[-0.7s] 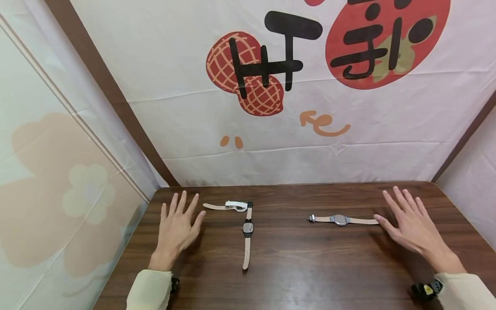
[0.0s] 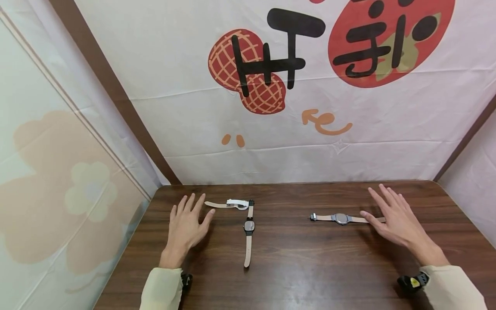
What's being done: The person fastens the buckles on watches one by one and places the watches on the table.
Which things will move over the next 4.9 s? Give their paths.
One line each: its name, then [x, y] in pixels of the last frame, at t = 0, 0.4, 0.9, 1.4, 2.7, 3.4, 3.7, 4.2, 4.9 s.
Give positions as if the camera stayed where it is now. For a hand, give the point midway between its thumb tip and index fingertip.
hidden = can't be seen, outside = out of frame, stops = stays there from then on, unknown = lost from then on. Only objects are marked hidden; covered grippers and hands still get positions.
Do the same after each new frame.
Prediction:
left hand: [199, 202] [206, 202] [212, 202] [218, 208] [229, 226] [237, 226] [239, 227] [239, 227] [242, 224]
right hand: [356, 201] [338, 203] [322, 203] [302, 200] [259, 200] [245, 204] [243, 204] [242, 204] [244, 199]

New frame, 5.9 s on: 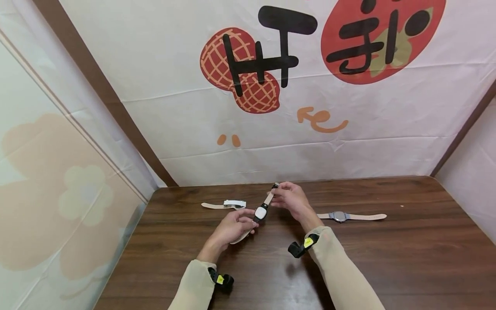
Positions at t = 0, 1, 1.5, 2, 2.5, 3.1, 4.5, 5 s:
black wristwatch: [260, 214] [279, 203] [282, 203] [284, 202] [285, 204] [286, 207] [285, 215] [288, 218]
left hand: [247, 219] [244, 208] [244, 203] [243, 198] [244, 194] [246, 191] [255, 189] [261, 191]
right hand: [265, 190] [291, 187] [294, 185] [298, 183] [299, 184] [299, 185] [296, 187] [295, 187]

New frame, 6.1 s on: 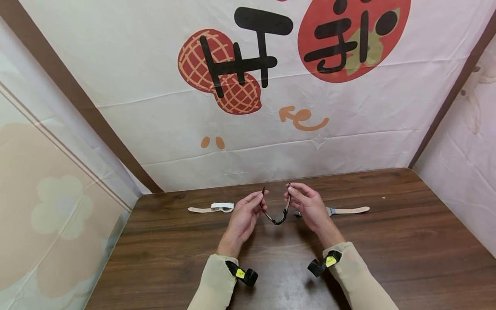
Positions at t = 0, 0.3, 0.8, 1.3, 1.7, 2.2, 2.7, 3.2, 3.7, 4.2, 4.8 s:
left hand: [256, 193] [259, 194] [263, 195] [265, 194] [266, 197] [265, 199] stops
right hand: [279, 187] [278, 188] [275, 190] [273, 190] [273, 192] [270, 194] [268, 196] stops

